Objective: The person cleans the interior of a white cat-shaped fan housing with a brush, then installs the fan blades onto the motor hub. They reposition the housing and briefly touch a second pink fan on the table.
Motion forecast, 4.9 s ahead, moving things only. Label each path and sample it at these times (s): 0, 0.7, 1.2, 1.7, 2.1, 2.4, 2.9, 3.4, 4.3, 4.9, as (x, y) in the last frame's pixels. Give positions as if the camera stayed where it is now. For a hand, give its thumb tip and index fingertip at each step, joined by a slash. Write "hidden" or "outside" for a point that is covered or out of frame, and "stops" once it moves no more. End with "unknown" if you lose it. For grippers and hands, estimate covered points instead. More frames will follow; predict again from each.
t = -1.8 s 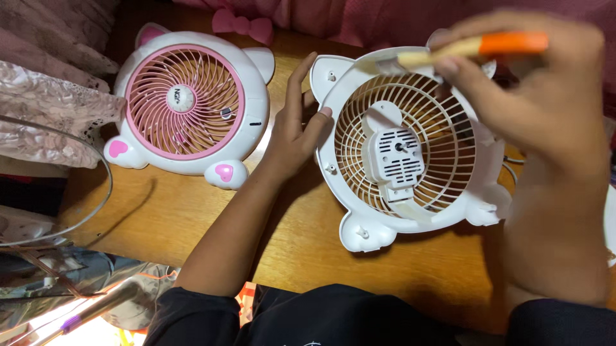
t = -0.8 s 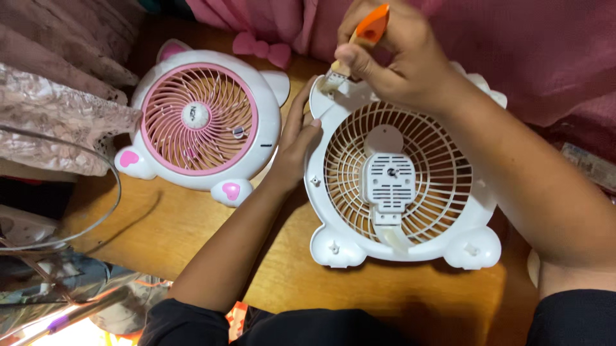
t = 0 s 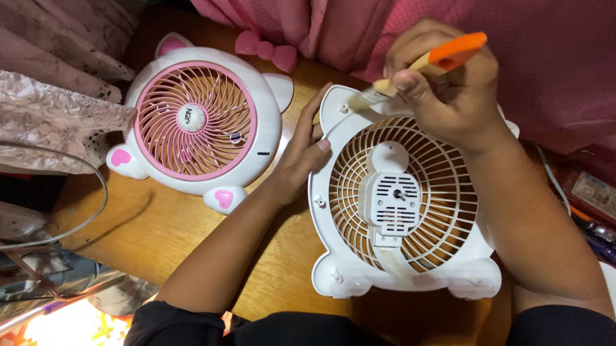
white cat-shaped fan housing: (404, 190) (404, 194) (399, 193) (402, 193) (404, 195) (404, 194) (402, 196) (406, 203) (398, 199) (399, 194)
orange-tipped wooden paintbrush: (409, 75) (391, 97) (408, 79) (416, 81) (440, 76) (475, 75) (525, 100) (555, 131) (577, 142) (569, 160)
left hand: (327, 146)/(326, 87) (329, 147)/(327, 90) (326, 148)/(325, 90) (324, 145)/(324, 89) (323, 143)/(323, 88) (323, 142)/(322, 88) (323, 144)/(321, 88) (326, 150)/(326, 93) (393, 233)/(428, 214) (400, 238)/(425, 212)
right hand: (388, 79)/(395, 79) (369, 107)/(374, 105) (385, 80)/(403, 84) (387, 84)/(409, 87) (433, 86)/(447, 82) (451, 87)/(487, 90) (506, 91)/(520, 97) (543, 119)/(550, 123) (557, 133)/(568, 140) (544, 151)/(550, 152)

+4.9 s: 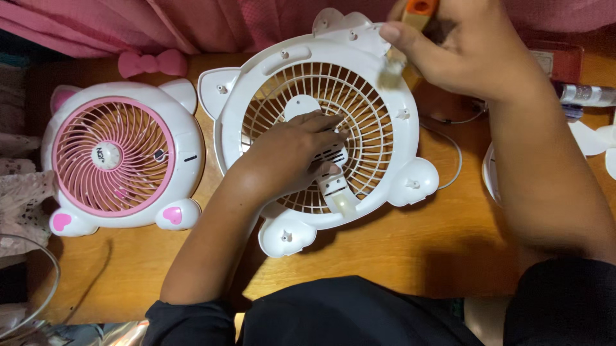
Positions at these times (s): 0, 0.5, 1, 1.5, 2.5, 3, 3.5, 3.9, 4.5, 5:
orange-tipped wooden paintbrush: (408, 34) (364, 16) (354, 87) (318, 100) (321, 108) (325, 113) (331, 125) (362, 94) (334, 98) (340, 85)
left hand: (332, 173)/(343, 141) (333, 171)/(343, 143) (346, 147)/(325, 86) (325, 102)/(343, 81) (329, 107)/(344, 89) (331, 114)/(346, 94) (332, 132)/(345, 104) (326, 117)/(320, 91) (284, 126)/(290, 90) (281, 132)/(291, 107)
right hand: (385, 35)/(394, 35) (345, 36)/(354, 28) (349, 117)/(357, 100) (367, 111)/(357, 69) (385, 75)/(385, 30) (374, 73)/(383, 32) (356, 135)/(325, 80) (350, 105)/(349, 90) (344, 101)/(336, 87) (346, 98)/(334, 83)

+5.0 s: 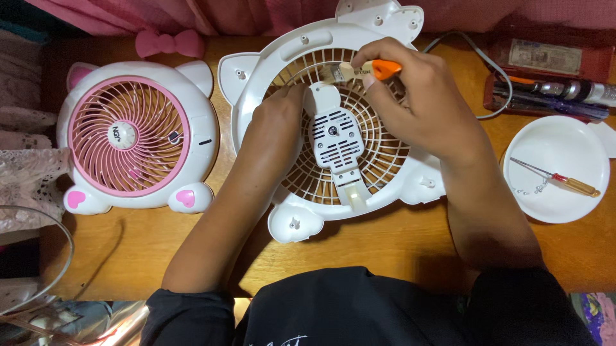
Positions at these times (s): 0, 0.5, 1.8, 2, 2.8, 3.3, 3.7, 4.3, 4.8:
white cat-shaped fan housing: (334, 127) (336, 128) (333, 127) (333, 127) (338, 135) (341, 137) (337, 137) (350, 135) (353, 140)
orange-tipped wooden paintbrush: (360, 71) (358, 81) (377, 112) (379, 103) (386, 124) (389, 123) (389, 118) (405, 106) (401, 113)
left hand: (292, 118)/(304, 92) (292, 119)/(300, 108) (306, 135)/(311, 111) (311, 148)/(308, 119) (318, 180)/(323, 118) (325, 183)/(326, 123) (315, 182)/(324, 123) (327, 175)/(342, 122) (333, 179)/(338, 128)
right hand: (365, 85)/(354, 68) (369, 89)/(360, 72) (399, 93)/(384, 103) (401, 88)/(383, 99) (405, 109)/(390, 108) (414, 104)/(401, 106) (415, 95)/(396, 102) (426, 86)/(413, 96) (424, 95)/(407, 95)

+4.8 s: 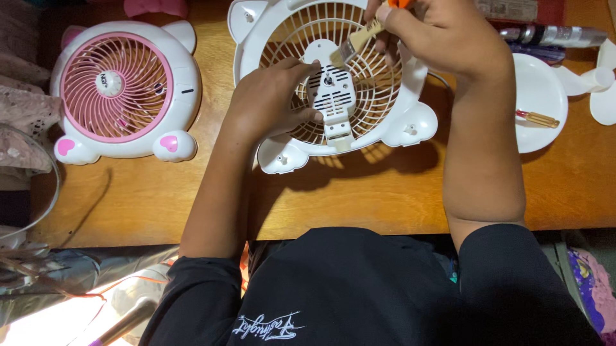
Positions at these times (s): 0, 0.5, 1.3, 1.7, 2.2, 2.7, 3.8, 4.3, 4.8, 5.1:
orange-tipped wooden paintbrush: (368, 33) (374, 45) (376, 34) (369, 32) (370, 54) (377, 37) (351, 57) (359, 32) (366, 25) (360, 23)
right hand: (386, 9)/(371, 14) (389, 16)/(376, 26) (390, 11)/(380, 19) (384, 19)/(376, 23) (379, 30)/(370, 37) (389, 9)/(380, 20) (366, 34)/(354, 40) outside/(377, 11) outside outside

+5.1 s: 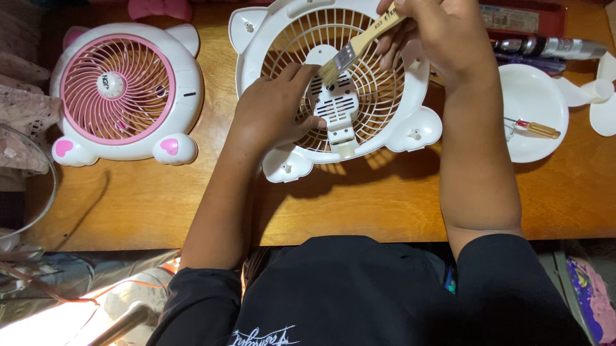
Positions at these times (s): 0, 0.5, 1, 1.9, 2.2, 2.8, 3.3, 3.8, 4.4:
orange-tipped wooden paintbrush: (369, 36) (373, 39) (374, 40) (374, 34) (372, 35) (377, 42) (375, 32) (384, 54) (380, 67)
right hand: outside/(387, 12) (403, 2)/(387, 15) (404, 2)/(388, 17) (407, 1)/(390, 15) (398, 9)/(383, 19) (396, 9)/(382, 24) (400, 8)/(387, 22) (402, 15)/(389, 27) (391, 36)/(378, 46)

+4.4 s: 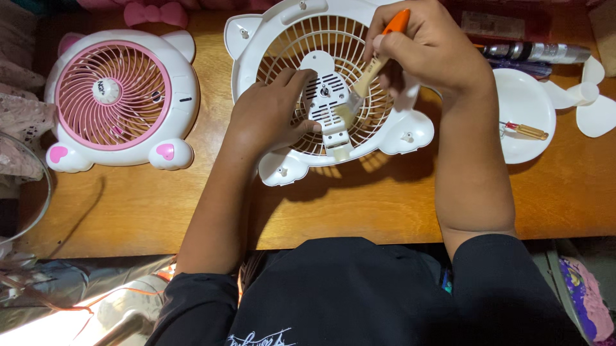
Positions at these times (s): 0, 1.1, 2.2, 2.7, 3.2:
orange-tipped wooden paintbrush: (372, 70) (357, 72) (375, 44) (377, 86) (400, 55)
right hand: (381, 40)/(369, 50) (367, 46)/(360, 54) (380, 28)/(380, 30) (375, 65)/(370, 67) (408, 2)/outside

